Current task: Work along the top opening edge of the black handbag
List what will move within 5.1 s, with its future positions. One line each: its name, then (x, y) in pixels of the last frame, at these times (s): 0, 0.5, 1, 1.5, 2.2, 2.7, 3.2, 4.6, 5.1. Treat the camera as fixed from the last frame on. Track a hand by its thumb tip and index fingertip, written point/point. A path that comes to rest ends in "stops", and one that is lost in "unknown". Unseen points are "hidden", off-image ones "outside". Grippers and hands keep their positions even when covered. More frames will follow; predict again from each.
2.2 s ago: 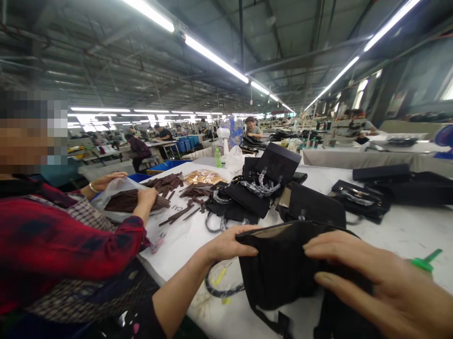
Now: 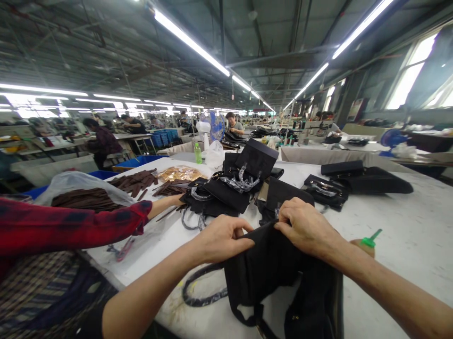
black handbag with gold clasp: (285, 281) (278, 276) (273, 276) (281, 270) (283, 270) (284, 272) (269, 271) (273, 270) (274, 266)
left hand: (255, 242)/(256, 239) (263, 229)/(253, 236) (263, 233)/(271, 233) (270, 218)/(268, 223) (261, 228)/(266, 226) (263, 228)/(268, 224) (253, 221)/(261, 209) (284, 214)/(281, 216) (284, 210)/(280, 212)
right hand: (278, 223)/(286, 230) (288, 222)/(296, 229) (288, 217)/(294, 225) (287, 221)/(289, 223) (282, 218)/(284, 222) (278, 219)/(281, 221) (299, 212)/(299, 211) (322, 241)/(319, 244) (315, 226)/(314, 232)

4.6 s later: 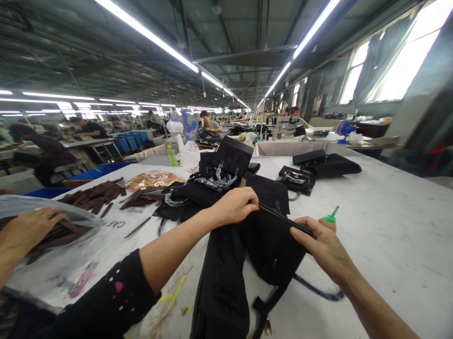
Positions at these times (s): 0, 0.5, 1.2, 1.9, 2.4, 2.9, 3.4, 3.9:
black handbag with gold clasp: (251, 264) (253, 260) (251, 259) (258, 249) (261, 250) stops
left hand: (258, 208)/(256, 210) (258, 204)/(255, 206) (251, 205)/(250, 207) (249, 215)/(250, 197) (252, 212)/(245, 206) (250, 208)/(247, 209) (248, 203)/(240, 206) (250, 208)/(246, 207)
right hand: (291, 227)/(290, 230) (286, 214)/(286, 220) (265, 206)/(269, 213) (262, 210)/(264, 213) (266, 209)/(272, 216) stops

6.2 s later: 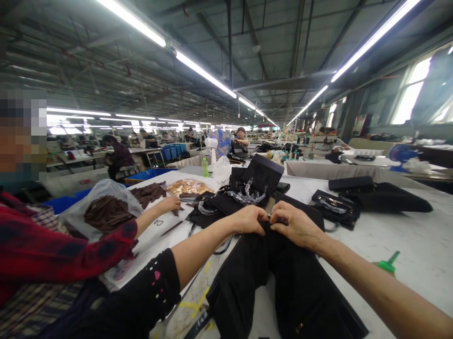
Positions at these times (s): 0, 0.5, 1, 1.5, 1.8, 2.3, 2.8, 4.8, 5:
black handbag with gold clasp: (277, 281) (279, 281) (278, 281) (279, 281) (277, 283) (276, 283) (277, 283) (295, 253) (270, 261)
left hand: (264, 236)/(265, 229) (261, 237)/(265, 231) (269, 228)/(262, 231) (269, 225)/(266, 231) (269, 226)/(266, 232) (268, 227)/(266, 233) (272, 224)/(264, 230) (261, 281)/(254, 247) (241, 281)/(242, 270)

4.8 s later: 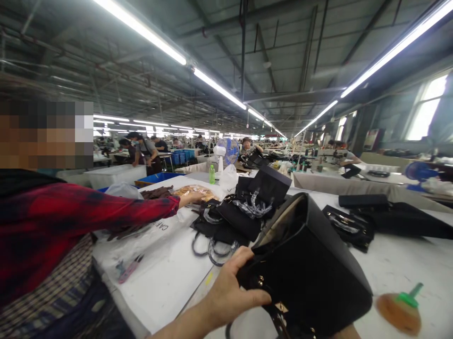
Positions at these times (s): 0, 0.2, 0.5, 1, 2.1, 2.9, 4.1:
black handbag with gold clasp: (304, 273) (277, 278) (259, 282) (281, 292) (288, 308) (286, 305) (286, 296)
left hand: (267, 300)/(261, 262) (246, 298)/(248, 286) (230, 293)/(234, 284) (265, 311)/(263, 297) (272, 269)/(278, 261) (272, 259)/(276, 254) (273, 252)/(279, 250)

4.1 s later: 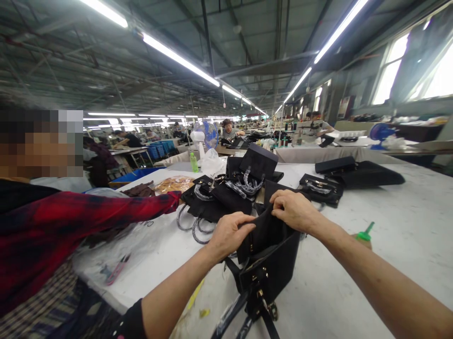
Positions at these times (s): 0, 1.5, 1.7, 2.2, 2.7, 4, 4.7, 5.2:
black handbag with gold clasp: (268, 259) (271, 269) (271, 268) (270, 267) (275, 274) (279, 267) stops
left hand: (253, 225)/(259, 222) (265, 219)/(267, 221) (264, 219)/(266, 220) (264, 218)/(265, 219) (265, 221)/(267, 219) (267, 221)/(272, 218) stops
right hand: (274, 210)/(279, 216) (280, 207)/(278, 210) (282, 207)/(280, 212) (279, 210)/(278, 210) (277, 214)/(289, 216) (281, 211)/(278, 209) stops

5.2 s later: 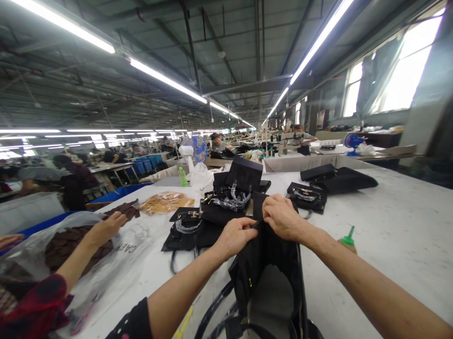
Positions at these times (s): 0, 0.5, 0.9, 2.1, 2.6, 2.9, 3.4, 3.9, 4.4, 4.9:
black handbag with gold clasp: (268, 284) (270, 287) (269, 285) (264, 282) (275, 280) (273, 269) (272, 265) (272, 263) (270, 263) (283, 270)
left hand: (256, 234)/(261, 229) (258, 235)/(262, 231) (255, 236)/(260, 231) (235, 222)/(241, 211) (254, 227)/(256, 221) (256, 224)/(252, 222) (254, 216)/(249, 219) (255, 214)/(249, 217) (253, 215)/(248, 217) (242, 224)/(244, 217)

